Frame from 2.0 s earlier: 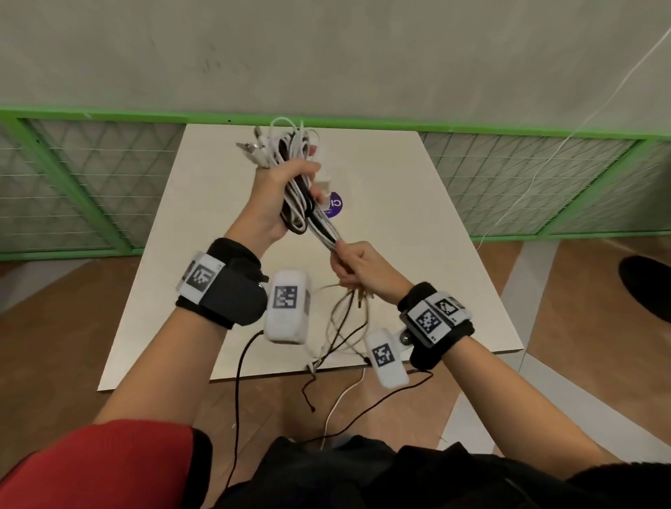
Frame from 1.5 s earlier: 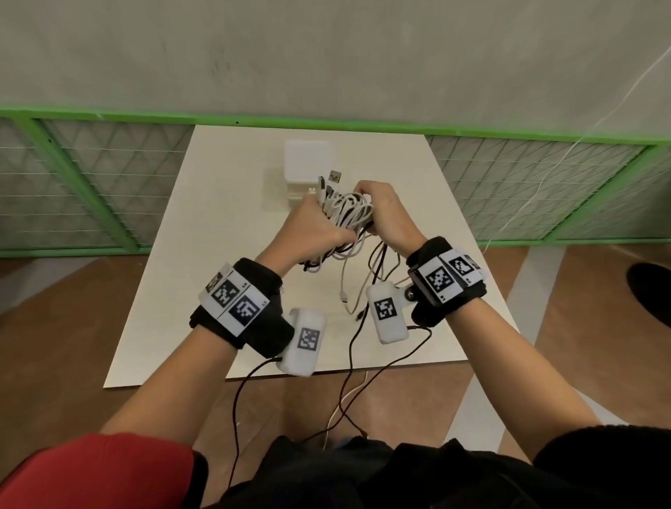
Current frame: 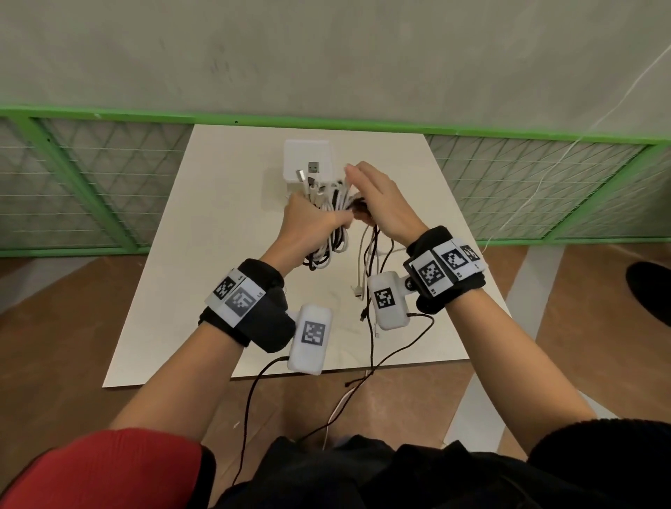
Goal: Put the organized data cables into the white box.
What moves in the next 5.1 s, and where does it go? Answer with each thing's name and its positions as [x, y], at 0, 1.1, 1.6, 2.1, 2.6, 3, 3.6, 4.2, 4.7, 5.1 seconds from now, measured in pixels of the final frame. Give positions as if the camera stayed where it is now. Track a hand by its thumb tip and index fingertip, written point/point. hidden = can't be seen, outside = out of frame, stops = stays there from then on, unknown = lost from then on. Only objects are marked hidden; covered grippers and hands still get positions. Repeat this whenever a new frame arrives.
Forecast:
bundle of black and white data cables: [328, 215] [342, 204] [349, 195] [311, 183] [321, 208] [336, 220] [342, 232] [326, 216] [317, 202] [335, 208]
left hand: [349, 220]/[340, 210] [359, 210]/[360, 197] [376, 204]/[364, 192] [336, 187]/[337, 177] [346, 229]/[349, 216] [353, 236]/[354, 232] [368, 255]/[363, 231] [342, 228]/[337, 220] [341, 219]/[338, 205] [351, 220]/[345, 208]
right hand: [343, 167]/[348, 193] [324, 240]/[319, 217] [327, 229]/[322, 214] [332, 237]/[340, 254] [344, 259]/[376, 259] [352, 263]/[362, 259] [363, 253]/[371, 250] [343, 226]/[353, 223] [355, 206]/[367, 206] [356, 200]/[354, 205]

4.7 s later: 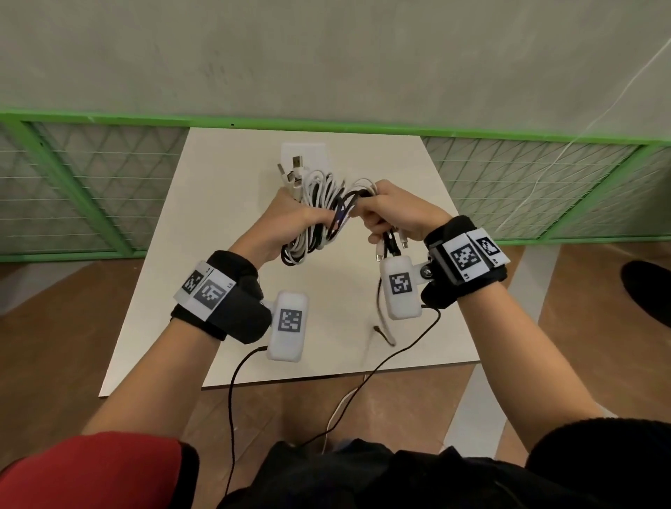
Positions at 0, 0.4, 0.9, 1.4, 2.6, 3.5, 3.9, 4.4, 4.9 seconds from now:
bundle of black and white data cables: [317, 208] [334, 213] [313, 190] [336, 200] [309, 176] [337, 221] [331, 214] [315, 204] [334, 215]
left hand: [340, 225]/[337, 211] [351, 225]/[344, 213] [334, 195]/[336, 188] [353, 212]/[351, 200] [333, 183]/[327, 170] [354, 235]/[351, 222] [350, 223]/[332, 208] [339, 211]/[334, 200] [347, 225]/[345, 211]
right hand: [354, 211]/[366, 212] [355, 205]/[353, 210] [354, 188]/[356, 204] [345, 195]/[340, 209] [350, 210]/[335, 237] [369, 203]/[366, 185] [357, 189]/[365, 181] [345, 216]/[324, 217] [307, 261]/[320, 226]

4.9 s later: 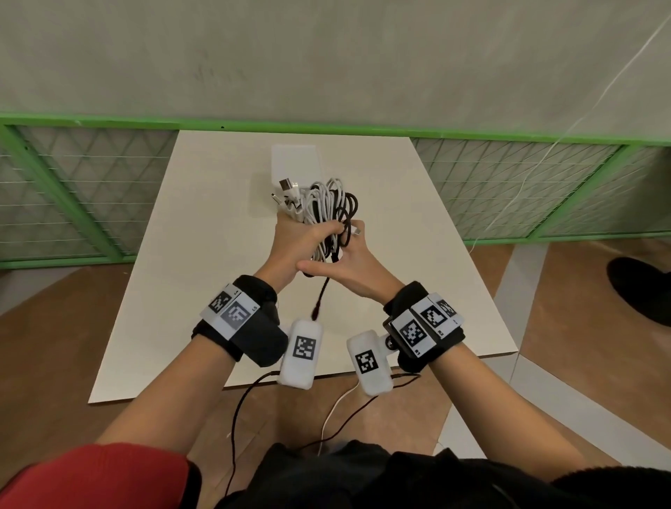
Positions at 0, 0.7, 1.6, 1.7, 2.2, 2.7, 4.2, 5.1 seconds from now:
bundle of black and white data cables: [324, 215] [326, 224] [329, 220] [328, 222] [337, 236] [329, 238] [335, 225] [301, 209]
left hand: [337, 225]/[335, 211] [347, 236]/[335, 208] [338, 229]/[334, 221] [340, 233]/[339, 222] [354, 254]/[345, 219] [338, 256]/[340, 252] [351, 233]/[347, 215] [314, 204]/[306, 203]
right hand: [298, 261]/[311, 226] [316, 280]/[315, 230] [329, 245]/[329, 248] [326, 249]/[327, 247] [346, 266]/[346, 266] [356, 252]/[341, 246] [360, 226]/[353, 224] [323, 211]/[316, 214]

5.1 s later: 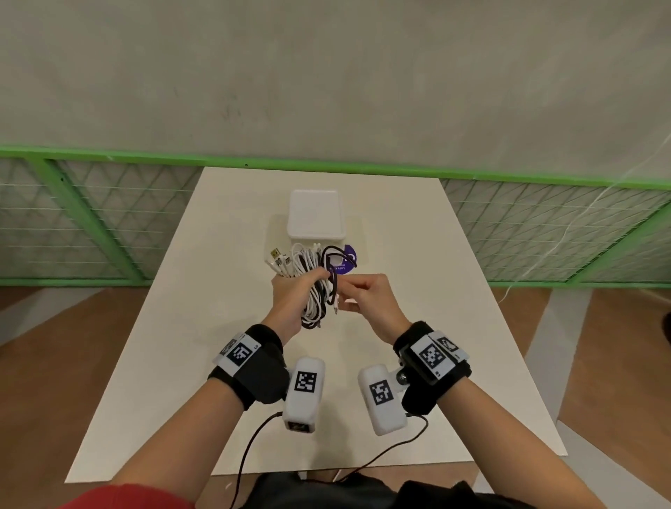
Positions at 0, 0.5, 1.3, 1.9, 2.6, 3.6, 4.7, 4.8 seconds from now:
bundle of black and white data cables: [312, 277] [304, 264] [309, 238] [312, 243] [317, 246] [318, 258] [324, 266] [325, 268]
left hand: [327, 272]/[319, 269] [320, 264]/[318, 264] [321, 246]/[312, 235] [323, 248]/[314, 238] [327, 249]/[316, 240] [334, 256]/[332, 270] [321, 247]/[326, 271] [324, 251]/[325, 278]
right hand: [337, 281]/[329, 283] [324, 275]/[323, 277] unknown

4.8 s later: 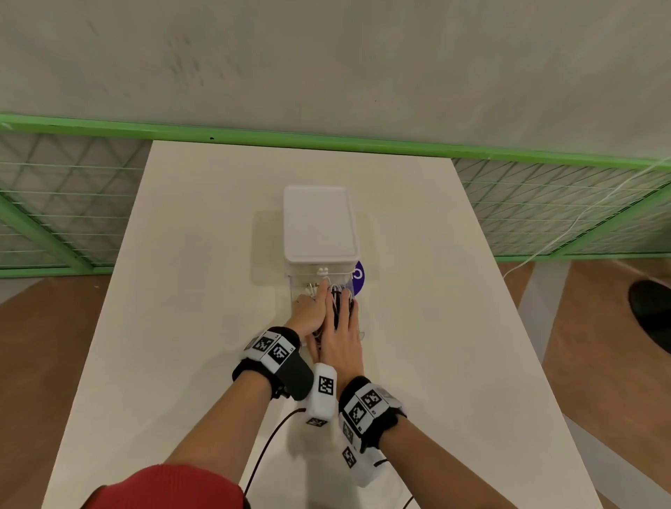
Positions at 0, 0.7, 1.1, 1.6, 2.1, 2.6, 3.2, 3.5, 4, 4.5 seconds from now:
bundle of black and white data cables: [330, 298] [328, 310] [331, 307] [318, 301] [316, 300] [316, 300] [323, 301] stops
left hand: [328, 277]/[328, 305] [319, 250]/[311, 256] [331, 271]/[341, 243] [321, 264]/[329, 237] [271, 297]/[274, 287] [302, 312]/[299, 307] [313, 296]/[314, 293] [304, 299]/[308, 301] [314, 305]/[309, 288] [315, 317]/[316, 296]
right hand: [305, 327]/[328, 294] [313, 334]/[323, 300] [316, 332]/[323, 297] [310, 307]/[326, 291] [311, 327]/[325, 300] [306, 327]/[325, 299] [310, 326]/[326, 298] [317, 315]/[327, 285] [306, 331]/[315, 294] [313, 321]/[314, 299]

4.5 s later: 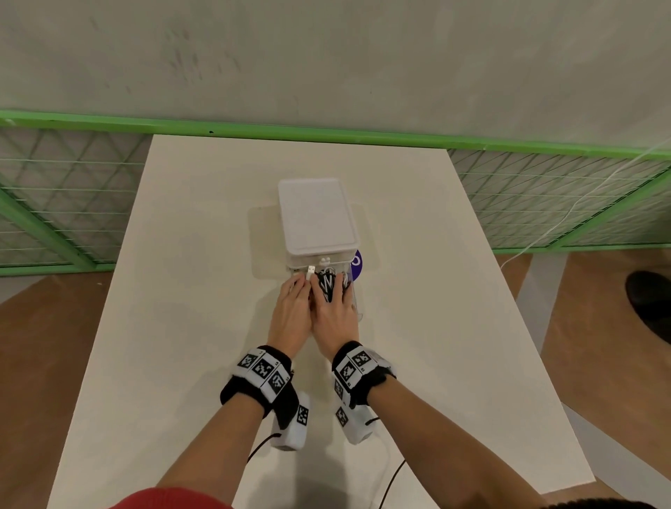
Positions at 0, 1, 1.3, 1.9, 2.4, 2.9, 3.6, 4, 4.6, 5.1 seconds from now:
left hand: [314, 301]/[315, 280] [317, 304]/[313, 276] [326, 308]/[327, 285] [352, 334]/[334, 287] [339, 321]/[337, 279] [341, 309]/[347, 287] [338, 317]/[344, 295] [348, 325]/[339, 291] [344, 328]/[339, 290] [341, 318]/[335, 288]
right hand: [313, 305]/[313, 284] [319, 295]/[332, 275] [318, 303]/[325, 283] [349, 300]/[369, 281] [334, 308]/[342, 280] [342, 312]/[356, 271] [338, 310]/[344, 265] [354, 316]/[349, 310] [320, 266]/[335, 223] [332, 256]/[330, 231]

